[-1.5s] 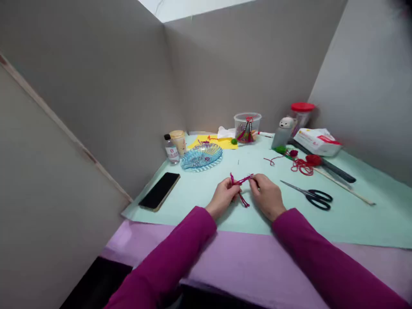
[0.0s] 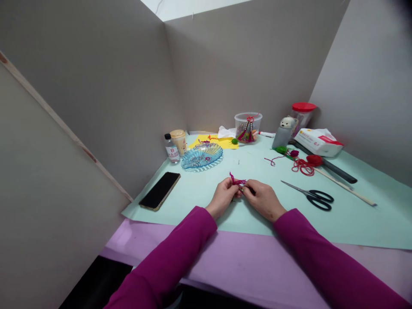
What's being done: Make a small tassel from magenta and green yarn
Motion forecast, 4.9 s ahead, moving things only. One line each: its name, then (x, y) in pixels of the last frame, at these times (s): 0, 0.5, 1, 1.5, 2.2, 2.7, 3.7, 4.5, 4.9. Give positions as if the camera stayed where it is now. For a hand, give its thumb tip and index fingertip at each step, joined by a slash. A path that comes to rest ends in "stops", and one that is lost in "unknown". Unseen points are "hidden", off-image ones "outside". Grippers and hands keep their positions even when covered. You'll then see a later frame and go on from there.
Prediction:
small metal needle: hidden (246, 180) (249, 180) (250, 178) (250, 177) (258, 172) hidden hidden (256, 175)
left hand: (241, 188)/(242, 185) (242, 185)/(241, 187) (243, 185)/(239, 189) (242, 184)/(239, 187) (243, 185)/(236, 189) (240, 183)/(237, 187) (241, 183)/(239, 187) (241, 185)/(236, 189) (241, 187)/(236, 191)
right hand: (245, 188)/(245, 194) (247, 184)/(247, 187) (248, 183)/(250, 180) (246, 189)/(247, 192) (251, 184)/(252, 187) (259, 176)/(260, 179) (246, 186)/(248, 190) (249, 182)/(251, 185) (261, 176)/(262, 178)

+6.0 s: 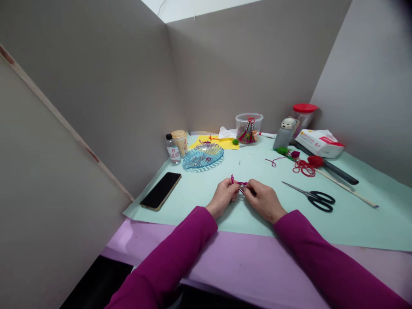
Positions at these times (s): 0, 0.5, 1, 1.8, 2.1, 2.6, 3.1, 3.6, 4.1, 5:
right hand: (246, 190)/(248, 194) (246, 189)/(249, 194) (246, 190)/(250, 195) (248, 188)/(251, 192) (250, 186)/(252, 190) (248, 188)/(249, 191) (250, 187)/(250, 191) (249, 188)/(250, 191) (249, 188)/(249, 191) (252, 184)/(253, 187)

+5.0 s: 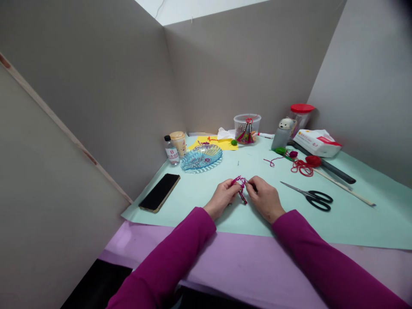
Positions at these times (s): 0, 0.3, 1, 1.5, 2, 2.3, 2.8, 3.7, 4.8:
magenta and green yarn tassel: (239, 186) (239, 188) (241, 189) (235, 184) (231, 186) (232, 185) (236, 188) (233, 186) (230, 185)
small metal needle: hidden (263, 171) (264, 174) (249, 182) (250, 181) (249, 181) (253, 181) (253, 179) (248, 178)
left hand: (242, 186)/(238, 189) (243, 189)/(238, 191) (243, 190)/(239, 194) (234, 178)/(235, 186) (234, 179)/(235, 187) (240, 186)/(236, 187) (241, 189)/(241, 189) (243, 187)/(240, 190) (239, 184)/(235, 188)
right hand: (248, 185)/(249, 188) (263, 175)/(264, 179) (256, 174)/(261, 180) (243, 186)/(245, 192) (245, 189)/(247, 190) (245, 190)/(247, 191) (245, 190)/(248, 187) (246, 185)/(246, 187) (251, 181)/(250, 189)

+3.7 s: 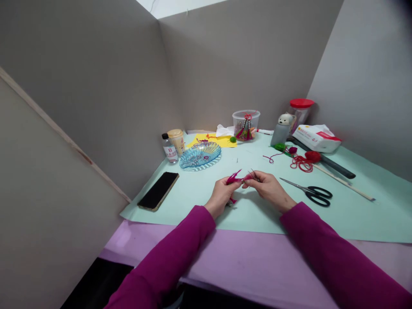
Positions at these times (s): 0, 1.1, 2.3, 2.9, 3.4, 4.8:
small metal needle: (253, 174) (248, 174) (242, 178) stops

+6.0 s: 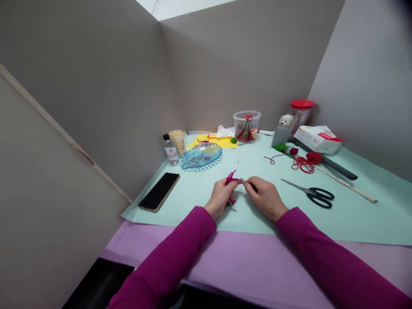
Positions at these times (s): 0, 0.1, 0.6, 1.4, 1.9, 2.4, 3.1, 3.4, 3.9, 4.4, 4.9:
small metal needle: (243, 180) (243, 181) (244, 181) (242, 181) (242, 182) (244, 179) (250, 174) (253, 174) (253, 175) hidden hidden
right hand: (246, 184)/(247, 190) (246, 185)/(246, 191) (246, 184)/(247, 189) (245, 184)/(245, 191) (245, 185)/(245, 190) (248, 181)/(249, 185) (247, 178)/(249, 181) (245, 180)/(250, 185) (246, 179)/(252, 185) (240, 191)/(240, 189) (239, 185)/(242, 185)

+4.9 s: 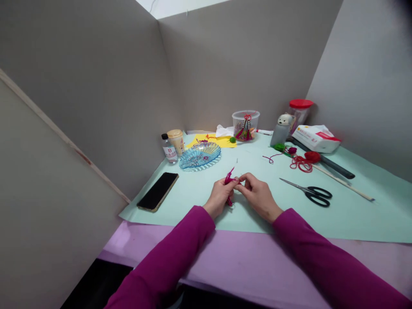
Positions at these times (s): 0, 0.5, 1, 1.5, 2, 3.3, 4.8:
left hand: (239, 179)/(236, 185) (230, 177)/(237, 183) (238, 182)/(234, 184) stops
right hand: (237, 185)/(240, 185) (264, 170)/(270, 175) (254, 177)/(253, 177) (244, 187)/(244, 192) stops

